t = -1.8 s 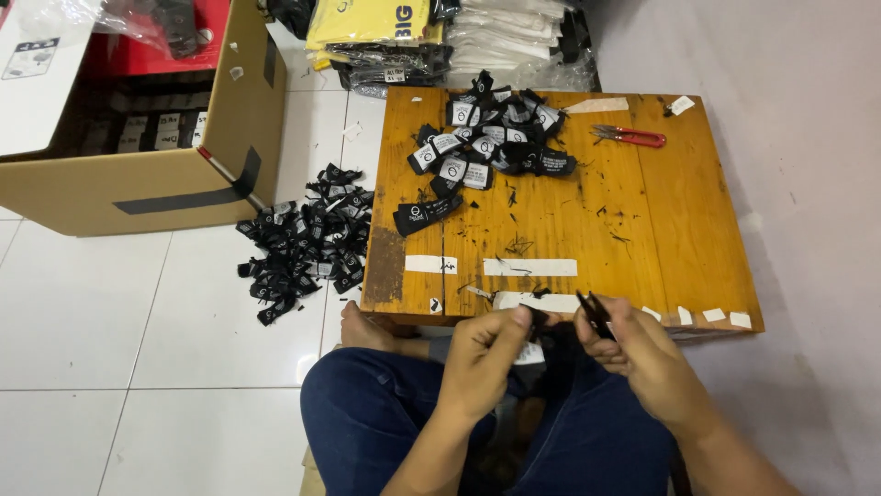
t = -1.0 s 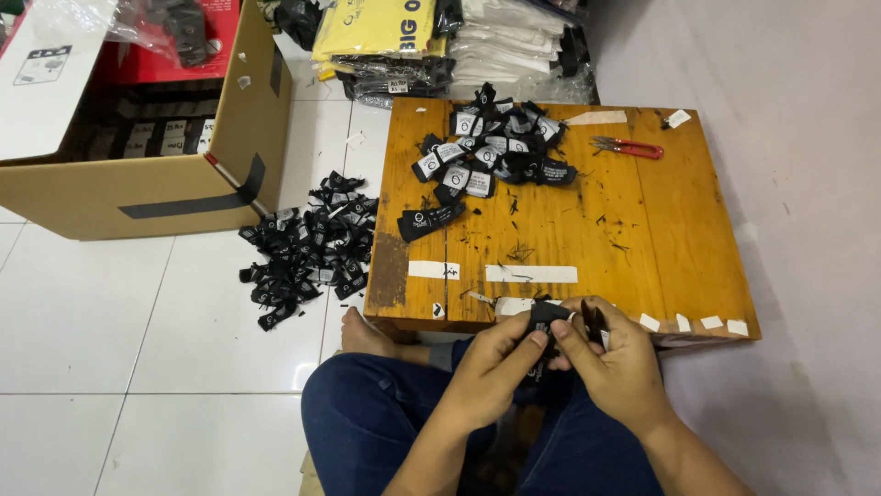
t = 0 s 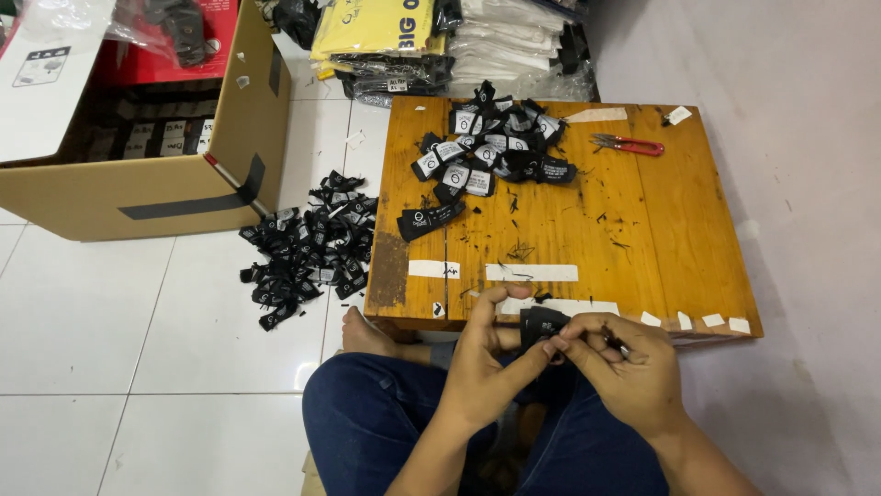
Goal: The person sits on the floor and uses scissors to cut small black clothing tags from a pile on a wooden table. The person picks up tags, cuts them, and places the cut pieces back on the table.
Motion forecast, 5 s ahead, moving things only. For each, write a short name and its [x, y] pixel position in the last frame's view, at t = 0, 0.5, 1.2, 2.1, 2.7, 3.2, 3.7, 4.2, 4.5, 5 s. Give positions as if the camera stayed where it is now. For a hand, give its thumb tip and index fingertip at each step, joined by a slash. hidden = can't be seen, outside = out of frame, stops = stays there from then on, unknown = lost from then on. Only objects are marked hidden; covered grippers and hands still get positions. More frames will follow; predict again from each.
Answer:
black clothing tag: [542, 331] [544, 346] [553, 345] [535, 326] [544, 342] [545, 342] [563, 364] [556, 362] [566, 366] [567, 370]
black thread snips: [615, 343] [608, 332] [624, 325] [621, 374] [622, 368] [623, 362] [624, 353] [632, 340] [583, 347] [576, 349]
left hand: [553, 346]/[529, 295] [557, 350]/[566, 341] [556, 351]/[566, 347] [510, 321]/[504, 263] [538, 337]/[534, 300] [549, 340]/[541, 313] [570, 358]/[572, 347] [553, 346]/[554, 341] [563, 353]/[563, 344] [566, 357]/[562, 351]
right hand: [561, 340]/[564, 333] [563, 341]/[566, 340] [587, 322]/[570, 320] [570, 352]/[567, 350] [584, 375]/[579, 364] [566, 353]/[566, 338] [573, 347]/[569, 343] [649, 339]/[600, 344] [599, 322]/[602, 373] [589, 323]/[603, 375]

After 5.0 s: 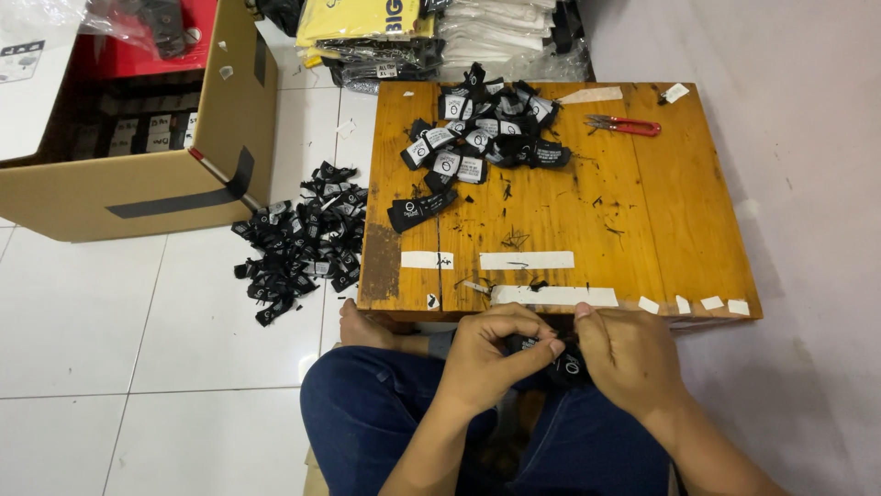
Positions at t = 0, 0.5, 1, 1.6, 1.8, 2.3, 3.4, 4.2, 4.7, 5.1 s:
black clothing tag: [563, 361] [563, 366] [561, 367] [563, 368] [562, 343] [569, 324] [554, 323] [559, 336] [554, 347] [549, 333]
black thread snips: [573, 338] [570, 341] [569, 342] [572, 346] [607, 328] [622, 318] [626, 338] [615, 340] [618, 331] [616, 329]
left hand: [561, 347]/[557, 342] [562, 350]/[560, 347] [561, 351]/[558, 348] [560, 350]/[560, 345] [546, 333]/[553, 322] [539, 340]/[546, 305] [560, 341]/[539, 321] [555, 335]/[559, 325] [563, 347]/[563, 339] [562, 346]/[568, 338]
right hand: [585, 311]/[600, 363] [584, 315]/[599, 368] [582, 318]/[604, 370] [584, 318]/[599, 373] [623, 297]/[584, 339] [576, 325]/[574, 305] [565, 324]/[571, 312] [561, 341]/[562, 315] [566, 333]/[561, 329] [568, 328]/[559, 324]

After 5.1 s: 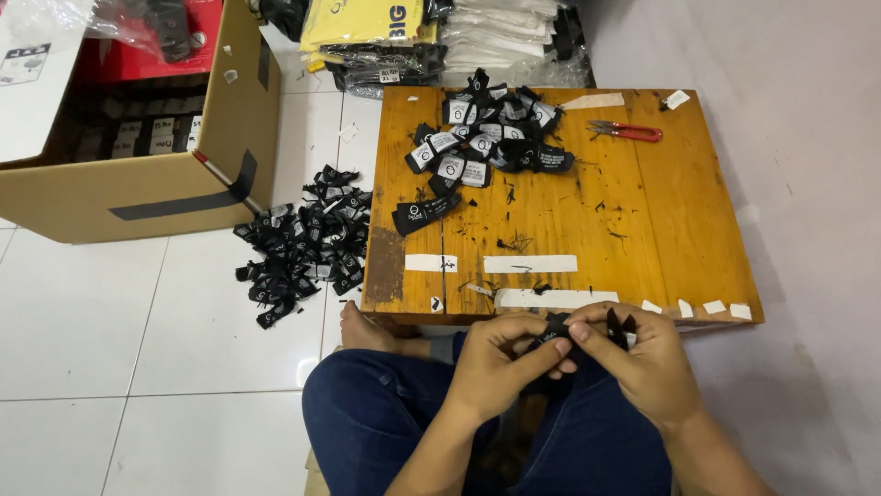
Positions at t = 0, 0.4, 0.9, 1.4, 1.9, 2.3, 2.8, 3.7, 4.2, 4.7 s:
black thread snips: [621, 331] [635, 325] [665, 312] [583, 344] [579, 346] stops
right hand: [573, 330]/[564, 326] [587, 320]/[580, 324] [679, 302]/[620, 325] [593, 330]/[597, 388] [584, 330]/[591, 388] [583, 328]/[595, 387] stops

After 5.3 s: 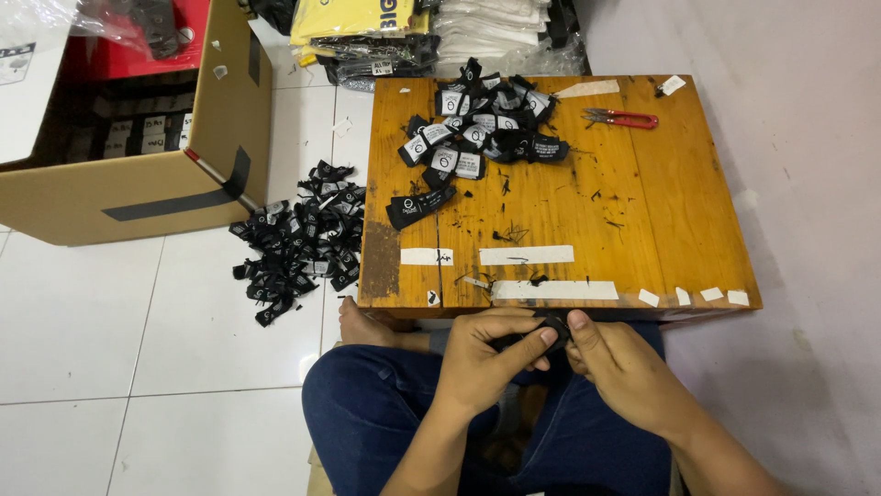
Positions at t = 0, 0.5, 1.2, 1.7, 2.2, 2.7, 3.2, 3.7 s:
black clothing tag: [552, 329] [545, 317] [469, 239] [459, 210] [464, 204] [457, 202] [463, 203] [452, 203]
black thread snips: [569, 335] [597, 313] [529, 222] [510, 201] [509, 197] [506, 188] stops
left hand: [552, 336]/[558, 329] [532, 313]/[548, 326] [481, 246]/[465, 214] [464, 212]/[456, 189] [459, 206]/[453, 190] [454, 205]/[452, 196] [461, 201]/[464, 192] [456, 202]/[452, 194]
right hand: [572, 315]/[593, 375] [610, 294]/[590, 347] [490, 239]/[501, 241] [478, 212]/[486, 214] [480, 198]/[488, 204] [469, 196]/[470, 183] [473, 197]/[471, 196] [467, 207]/[473, 190]

